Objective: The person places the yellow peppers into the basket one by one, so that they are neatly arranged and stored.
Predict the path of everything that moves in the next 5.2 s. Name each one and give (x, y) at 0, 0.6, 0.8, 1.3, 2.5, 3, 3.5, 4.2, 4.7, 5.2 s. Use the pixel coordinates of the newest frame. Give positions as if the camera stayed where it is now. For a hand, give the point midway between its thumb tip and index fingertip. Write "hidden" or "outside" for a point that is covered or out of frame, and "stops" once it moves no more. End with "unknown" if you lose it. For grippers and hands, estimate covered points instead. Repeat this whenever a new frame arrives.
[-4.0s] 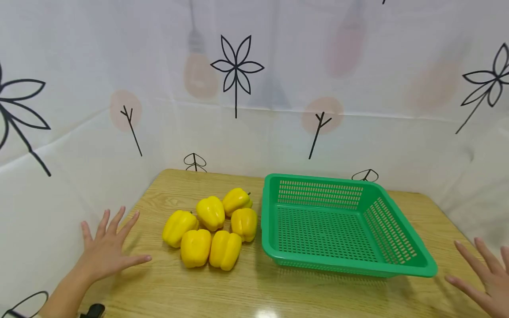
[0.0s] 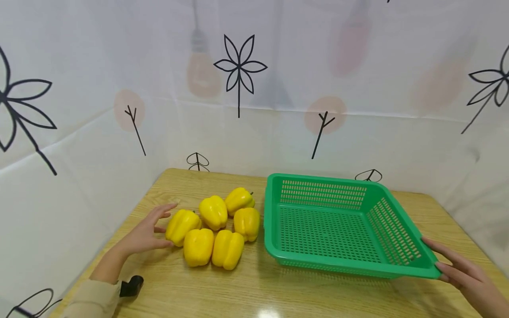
yellow bell pepper: (182, 227) (183, 227) (183, 226) (179, 222) (188, 202) (197, 193) (207, 188) (226, 184) (240, 181) (253, 176)
left hand: (182, 225) (186, 229) (187, 229) (183, 223) (192, 203) (202, 195) (212, 189) (231, 184) (245, 181) (258, 176)

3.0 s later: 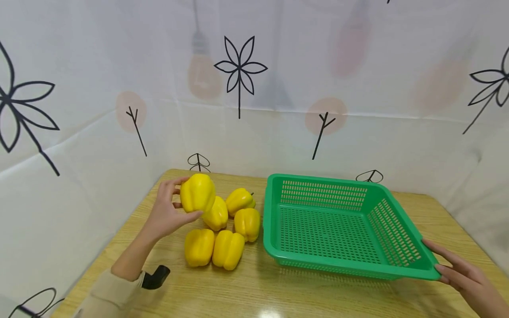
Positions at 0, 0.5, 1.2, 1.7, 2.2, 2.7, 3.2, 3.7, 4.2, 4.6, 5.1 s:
yellow bell pepper: (197, 193) (207, 189) (226, 184) (240, 182) (252, 177) (268, 176) (283, 175) (299, 171) (318, 170) (333, 172) (349, 178)
left hand: (202, 195) (212, 190) (230, 185) (245, 182) (257, 176) (274, 176) (290, 175) (307, 170) (327, 170) (342, 171) (359, 179)

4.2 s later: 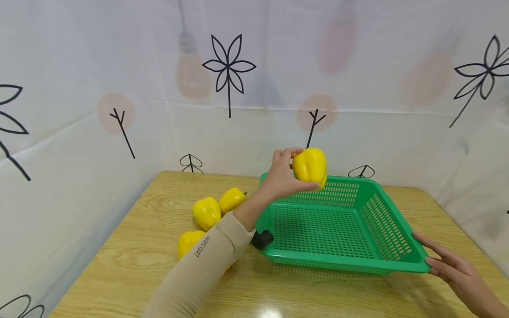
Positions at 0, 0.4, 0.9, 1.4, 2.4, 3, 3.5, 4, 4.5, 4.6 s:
yellow bell pepper: (309, 168) (324, 170) (340, 175) (348, 191) (336, 209) (341, 217) (346, 219) (358, 221) stops
green plastic basket: (332, 223) (332, 224) (333, 223) (331, 224) (330, 222) (329, 223) (332, 231) stops
left hand: (319, 167) (334, 168) (351, 175) (358, 190) (346, 207) (345, 212) (346, 211) (355, 209) (358, 198) (355, 197)
right hand: (428, 246) (429, 246) (428, 246) (428, 246) (426, 246) (422, 243) (427, 254) (429, 257) (426, 255) (425, 255)

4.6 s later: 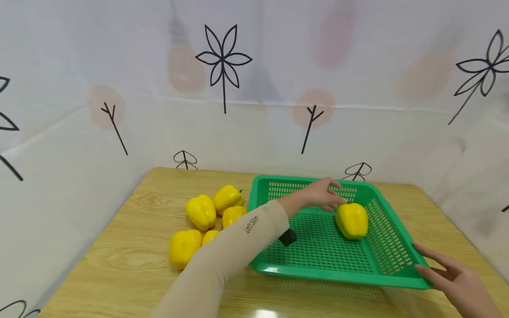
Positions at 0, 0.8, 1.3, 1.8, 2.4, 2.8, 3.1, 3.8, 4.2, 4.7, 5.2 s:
yellow bell pepper: (185, 248) (185, 248) (185, 248) (185, 248) (185, 248) (185, 248) (185, 248) (185, 248) (185, 248) (174, 250) (176, 248)
left hand: (352, 196) (315, 186) (284, 173) (248, 172) (210, 181) (196, 187) (191, 194) (199, 203) (189, 226) (193, 246) (194, 244)
right hand: (422, 255) (417, 245) (414, 243) (412, 240) stops

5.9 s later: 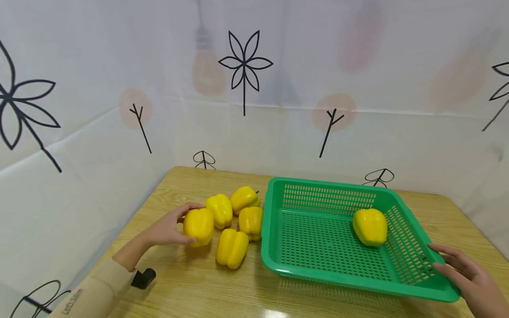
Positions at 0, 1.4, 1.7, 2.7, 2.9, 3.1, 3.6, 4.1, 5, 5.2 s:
yellow bell pepper: (199, 227) (232, 191) (241, 187) (278, 180) (287, 178) (295, 176) (323, 174) (350, 174) (357, 206) (353, 210)
left hand: (207, 224) (235, 190) (246, 186) (283, 178) (292, 175) (300, 174) (330, 169) (355, 170) (364, 203) (360, 207)

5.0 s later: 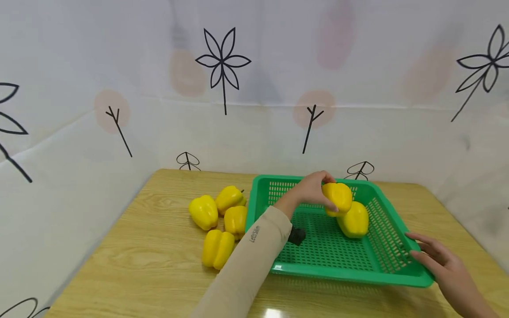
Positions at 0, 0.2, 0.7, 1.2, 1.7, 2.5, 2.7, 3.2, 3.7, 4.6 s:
yellow bell pepper: (336, 200) (334, 203) (330, 208) (327, 212) stops
left hand: (345, 197) (341, 201) (338, 205) (335, 209) (333, 202) (324, 187) (317, 185) (305, 182) (281, 181) (238, 185)

